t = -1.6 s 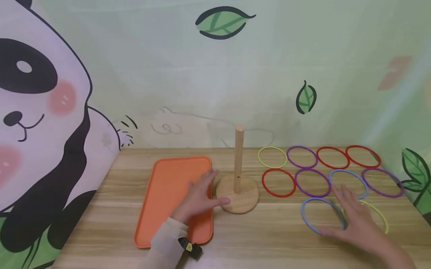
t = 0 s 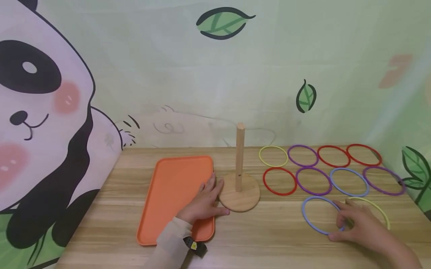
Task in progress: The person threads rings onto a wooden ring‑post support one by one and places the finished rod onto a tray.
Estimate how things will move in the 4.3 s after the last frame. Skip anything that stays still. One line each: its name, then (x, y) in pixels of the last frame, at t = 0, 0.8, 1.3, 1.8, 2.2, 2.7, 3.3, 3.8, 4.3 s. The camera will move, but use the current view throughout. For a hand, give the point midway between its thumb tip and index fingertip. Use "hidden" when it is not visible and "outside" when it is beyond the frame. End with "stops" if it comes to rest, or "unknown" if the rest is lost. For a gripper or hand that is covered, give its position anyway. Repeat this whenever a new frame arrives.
blue plastic ring: (323, 215) (323, 213) (323, 212) (323, 212) (323, 212) (323, 211) (323, 209) (322, 208) (319, 205)
right hand: (324, 225) (321, 222) (321, 221) (321, 219) (321, 219) (321, 218) (321, 217) (320, 216) (318, 214)

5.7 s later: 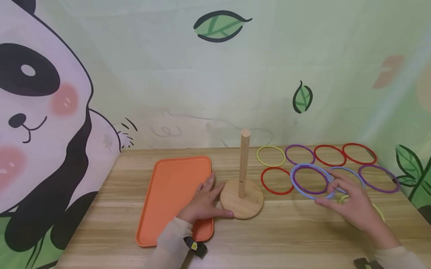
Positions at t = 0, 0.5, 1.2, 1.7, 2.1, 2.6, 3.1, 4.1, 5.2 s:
blue plastic ring: (313, 182) (312, 177) (314, 163) (309, 156) (307, 148) (301, 140) (294, 131) (265, 130) (253, 138)
right hand: (313, 194) (312, 190) (315, 177) (312, 171) (309, 164) (305, 157) (300, 148) (273, 144) (262, 152)

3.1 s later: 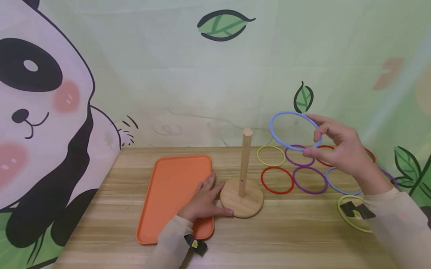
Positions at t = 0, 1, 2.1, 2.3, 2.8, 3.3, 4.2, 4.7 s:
blue plastic ring: (296, 131) (267, 129) (255, 137) (253, 141) (252, 144) (251, 149) (251, 157) (248, 163)
right hand: (301, 147) (275, 144) (263, 152) (262, 155) (261, 158) (260, 163) (259, 169) (256, 174)

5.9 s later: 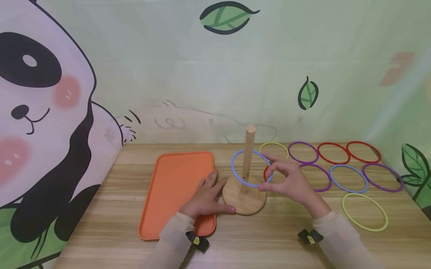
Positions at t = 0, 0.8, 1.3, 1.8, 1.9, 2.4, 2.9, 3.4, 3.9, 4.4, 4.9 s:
blue plastic ring: (252, 168) (251, 174) (249, 180) (247, 183) (247, 183) (247, 185) (247, 188) (245, 190) stops
right hand: (259, 179) (256, 185) (254, 189) (252, 192) (252, 192) (251, 194) (252, 196) (250, 197) (245, 191) (248, 188) (270, 184)

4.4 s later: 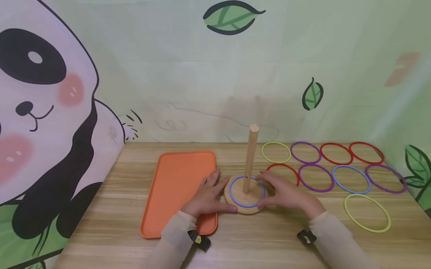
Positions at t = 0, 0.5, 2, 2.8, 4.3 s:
yellow-green plastic ring: (368, 213) (368, 213) (368, 213) (363, 211) (359, 210)
right hand: (250, 187) (272, 184) (356, 212) (358, 218) (357, 221)

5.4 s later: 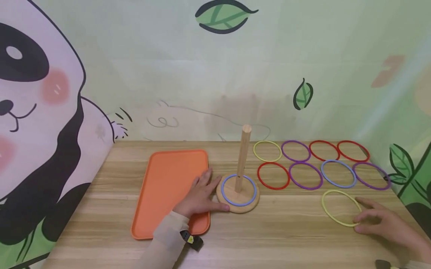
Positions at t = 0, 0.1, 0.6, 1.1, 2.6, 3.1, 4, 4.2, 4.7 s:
yellow-green plastic ring: (342, 208) (343, 208) (350, 203) (349, 198) (328, 177) (320, 170) (312, 160) (311, 156) (309, 150)
right hand: (341, 218) (342, 219) (344, 212) (343, 208) (325, 187) (318, 181) (310, 172) (310, 170) (308, 164)

